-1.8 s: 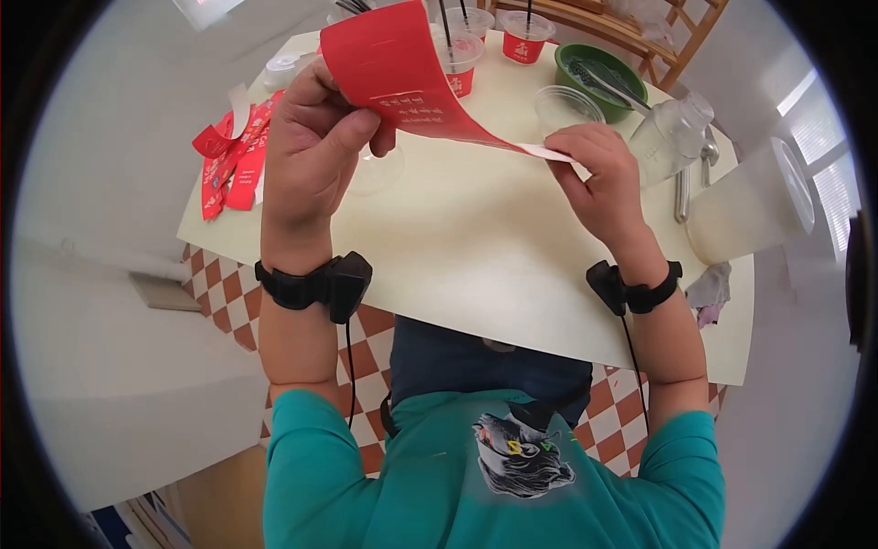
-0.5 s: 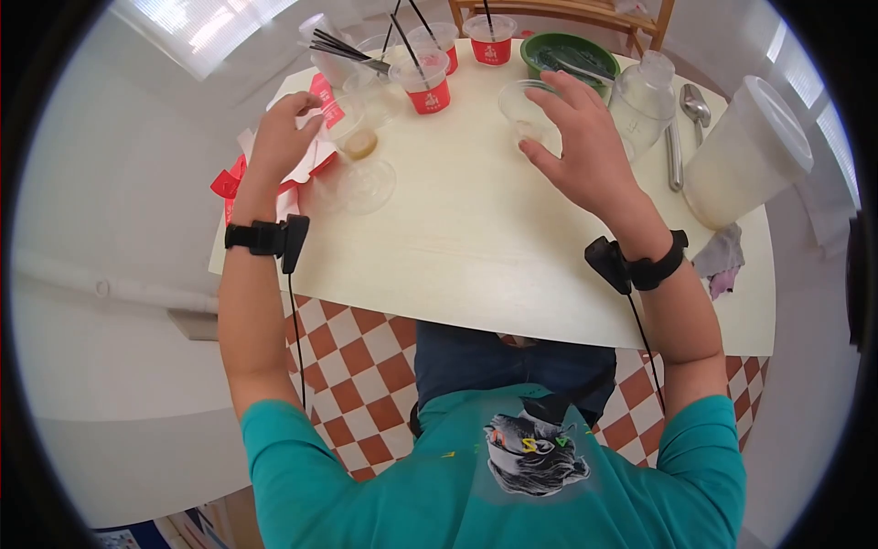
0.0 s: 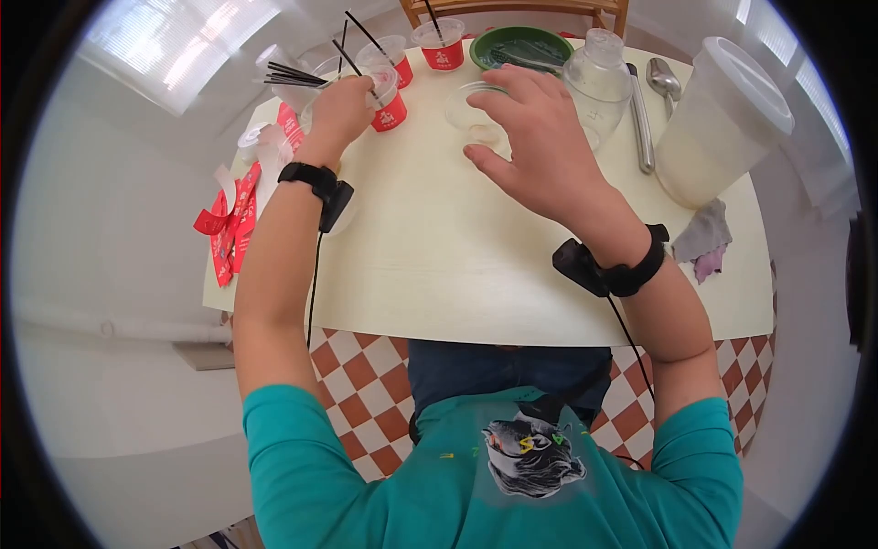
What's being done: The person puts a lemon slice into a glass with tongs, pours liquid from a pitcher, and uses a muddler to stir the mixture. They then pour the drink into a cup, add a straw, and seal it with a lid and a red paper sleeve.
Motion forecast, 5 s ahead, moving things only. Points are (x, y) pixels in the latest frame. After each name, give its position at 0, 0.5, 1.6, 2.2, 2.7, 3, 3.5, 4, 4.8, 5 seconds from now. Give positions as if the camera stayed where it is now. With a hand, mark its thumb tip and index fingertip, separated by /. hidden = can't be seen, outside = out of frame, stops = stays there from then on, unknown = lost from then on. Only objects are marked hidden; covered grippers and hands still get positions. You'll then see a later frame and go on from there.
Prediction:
clear plastic cup: (383, 96) (414, 160) (443, 206) (440, 197) (439, 195) (436, 203) (426, 196) (434, 201) stops
clear plastic lid: (377, 81) (409, 146) (436, 194) (438, 195) (439, 196) (437, 199) (429, 181) (437, 183) stops
black straw: (351, 63) (385, 118) (359, 114) (296, 46) (305, 75) hidden hidden hidden hidden hidden
red paper sleeve: (390, 114) (420, 180) (457, 233) (458, 231) (452, 227) (448, 224) (442, 221) (446, 235) (453, 240) (453, 241)
left hand: (368, 108)/(367, 88) (381, 182)/(391, 160) (308, 71)/(320, 68) (278, 34)/(280, 37) (281, 50)/(262, 53) (343, 114)/(331, 94) (400, 230)/(402, 212) (409, 233)/(403, 224) stops
right hand: (477, 145)/(476, 103) (455, 176)/(455, 141) (446, 206)/(462, 183) (451, 211)/(458, 182) (452, 210)/(456, 181) (443, 215)/(452, 163) (426, 231)/(443, 140) (430, 234)/(434, 133) (438, 234)/(438, 125) (438, 235)/(439, 125)

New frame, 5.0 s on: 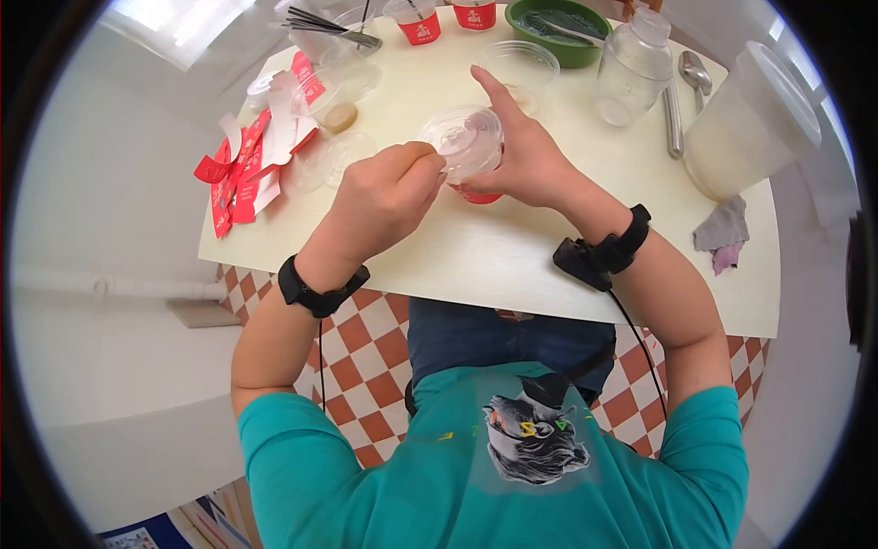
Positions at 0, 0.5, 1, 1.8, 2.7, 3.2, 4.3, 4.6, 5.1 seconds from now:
clear plastic cup: (469, 155) (464, 154) (460, 139) (560, 30) (531, 44) (517, 37) (369, 36) (344, 40) (363, 61)
clear plastic lid: (461, 143) (316, 106) (340, 166) stops
red paper sleeve: (480, 195) (472, 192) (454, 180) (459, 109) (411, 63) (393, 56) (359, 48) (327, 46) (339, 45)
left hand: (434, 176)/(434, 166) (315, 155)/(310, 155) (374, 187)/(360, 147) (464, 142)/(448, 72) (415, 90)/(382, 50) (396, 77)/(359, 48) (332, 90)/(297, 45) (288, 113)/(254, 59) (302, 109)/(255, 59)
right hand: (465, 187)/(476, 74) (464, 189)/(470, 102) (458, 182)/(468, 87) (522, 58)/outside (532, 45)/(478, 16) (524, 29)/(461, 14) (407, 35)/outside (346, 32)/(314, 35) (369, 34)/(335, 51)

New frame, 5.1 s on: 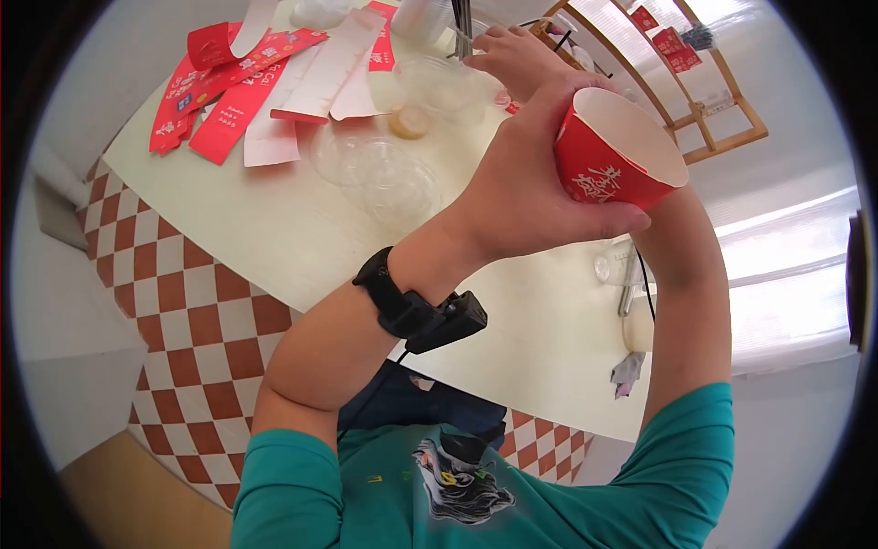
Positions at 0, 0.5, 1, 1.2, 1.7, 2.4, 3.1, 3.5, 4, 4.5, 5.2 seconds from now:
red paper sleeve: (617, 154) (560, 138) (570, 208) (564, 224) (562, 243) (553, 157) (325, 59) (328, 70) stops
clear plastic cup: (531, 88) (531, 88) (531, 88) (531, 88) (531, 88) (531, 88) (531, 88) (531, 88) (531, 88) (535, 96) (553, 179)
clear plastic lid: (536, 76) (536, 76) (536, 76) (536, 76) (536, 76) (536, 76) (536, 76) (536, 76) (536, 76) (545, 83) (560, 163)
black straw: (555, 73) (555, 73) (555, 73) (555, 73) (555, 73) (555, 73) (555, 73) (555, 73) (555, 73) (553, 45) (571, 133)
red paper sleeve: (522, 100) (522, 100) (522, 100) (522, 100) (522, 100) (522, 100) (522, 100) (522, 100) (522, 100) (523, 105) (533, 191)
left hand: (636, 235)/(612, 91) (602, 181)/(558, 106) (601, 207)/(594, 177) (600, 219)/(590, 220) (584, 244)/(573, 244) (479, 12)/(561, 90) outside/(307, 31) outside/(274, 42) (534, 81)/(523, 60) (542, 89)/(548, 83) (541, 173)/(561, 171)
right hand: (514, 81)/(470, 58) (640, 125)/(630, 99) (626, 216)/(622, 223) (618, 219)/(616, 228) (628, 236)/(615, 248) (701, 227)/(685, 218) (675, 223)/(663, 216) (691, 229)/(680, 221) (729, 260)/(720, 260) (743, 278)/(732, 277) (728, 266)/(716, 265)

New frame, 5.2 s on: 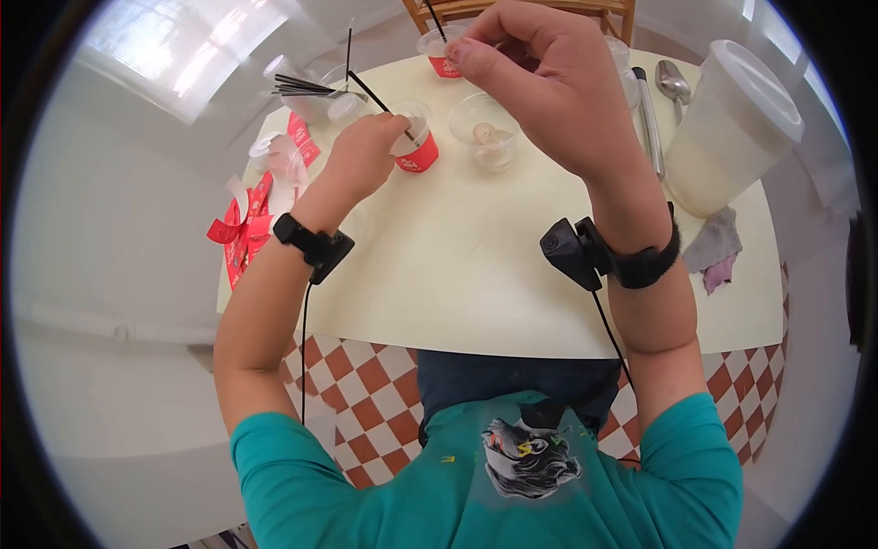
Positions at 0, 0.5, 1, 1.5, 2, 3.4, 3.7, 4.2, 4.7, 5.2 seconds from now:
clear plastic cup: (410, 137) (455, 211) (462, 212) (461, 211) (461, 211) (461, 209) (467, 207) (459, 203) stops
clear plastic lid: (405, 121) (449, 199) (456, 202) (456, 202) (457, 204) (462, 200) (467, 196) (460, 195) (451, 192) (304, 185)
black straw: (377, 102) (431, 170) (437, 179) (354, 125) (286, 56) hidden hidden hidden hidden hidden
red paper sleeve: (417, 155) (466, 235) (476, 238) (475, 237) (478, 237) (470, 241) (474, 240) (468, 242) stops
left hand: (386, 149)/(402, 129) (424, 234)/(445, 216) (434, 161)/(428, 148) (293, 87)/(302, 82) (262, 49)/(261, 48) (447, 246)/(444, 209) (442, 246)/(440, 223) (441, 244)/(430, 235) (406, 220)/(400, 218) (321, 232)/(313, 230)
right hand: (453, 48)/(470, 61) (461, 176)/(453, 164) (462, 198)/(451, 185) (468, 199)/(447, 180) (471, 199)/(451, 180) (513, 230)/(484, 161) (490, 252)/(447, 154) (461, 244)/(448, 137) (462, 236)/(455, 138) (468, 241)/(452, 161)

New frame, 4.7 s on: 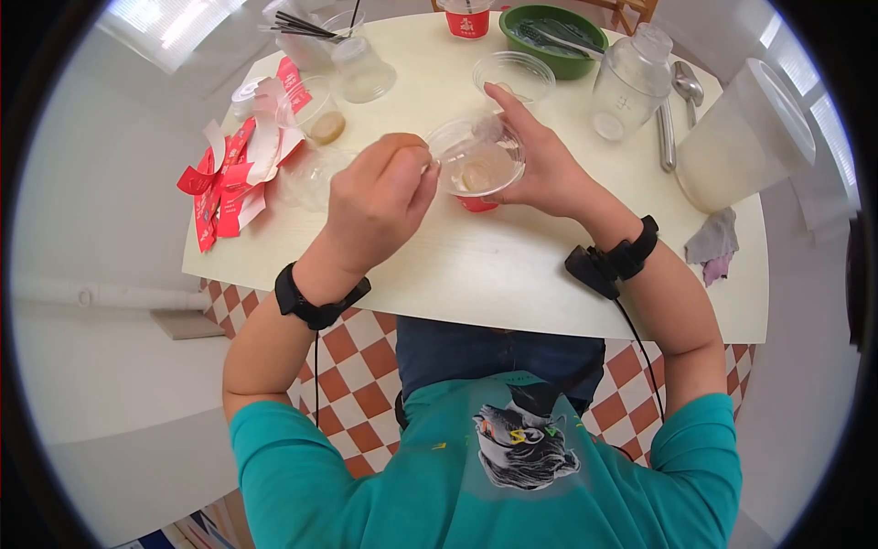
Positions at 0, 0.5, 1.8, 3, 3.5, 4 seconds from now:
clear plastic cup: (479, 165) (476, 162) (501, 111) (543, 57) (521, 60) (518, 46)
clear plastic lid: (469, 147) (295, 128) (321, 178) stops
red paper sleeve: (479, 202) (476, 203) (465, 155) (411, 102) (408, 96) (403, 89)
left hand: (426, 166)/(423, 162) (312, 178)/(304, 175) (479, 191)/(482, 101) (431, 135)/(407, 70) (429, 128)/(399, 68) (426, 117)/(388, 64)
right hand: (480, 194)/(485, 89) (484, 200)/(476, 113) (472, 163)/(501, 71) (534, 81)/(524, 11) (522, 40)/(461, 32) (529, 55)/(459, 28)

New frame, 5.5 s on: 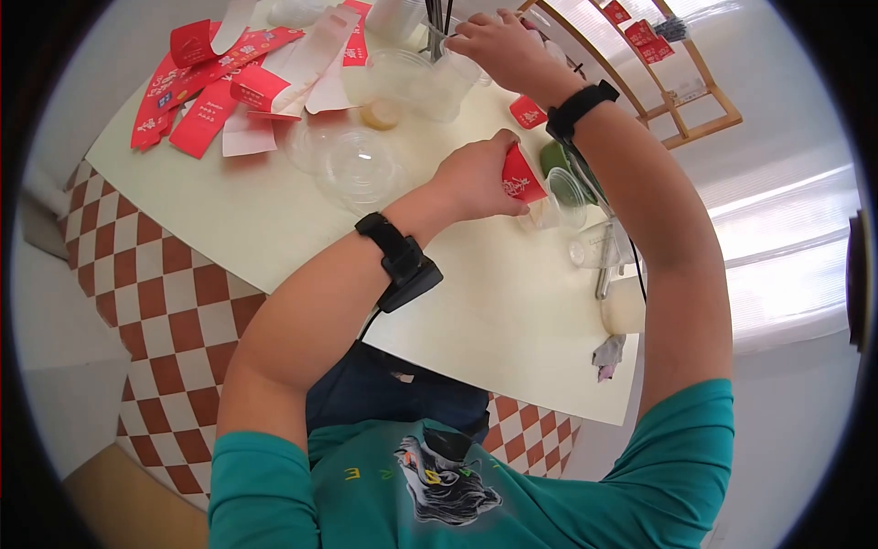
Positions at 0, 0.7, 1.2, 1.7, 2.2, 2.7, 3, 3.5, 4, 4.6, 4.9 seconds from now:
clear plastic cup: (456, 66) (449, 84) stops
red paper sleeve: (521, 174) (515, 162) (545, 204) (540, 198) (536, 206) (533, 204) (533, 204) (535, 202) (548, 191) (556, 225) (418, 11)
left hand: (520, 215)/(511, 145) (530, 192)/(507, 129) (538, 181)/(529, 187) (534, 175)/(525, 182) (538, 191)/(526, 194) (537, 200)/(529, 190) (530, 204)/(525, 192) (529, 204)/(526, 191) (537, 154)/(523, 175) (530, 239)/(530, 243) (369, 29)/(382, 24)
right hand: (490, 59)/(458, 40) (531, 173)/(534, 165) (566, 188)/(560, 199) (535, 228)/(566, 172) (540, 232)/(556, 182) (537, 233)/(554, 179) (540, 234)/(558, 183) (550, 229)/(562, 183) (584, 230)/(596, 175) (634, 195)/(626, 177) (656, 206)/(651, 185)

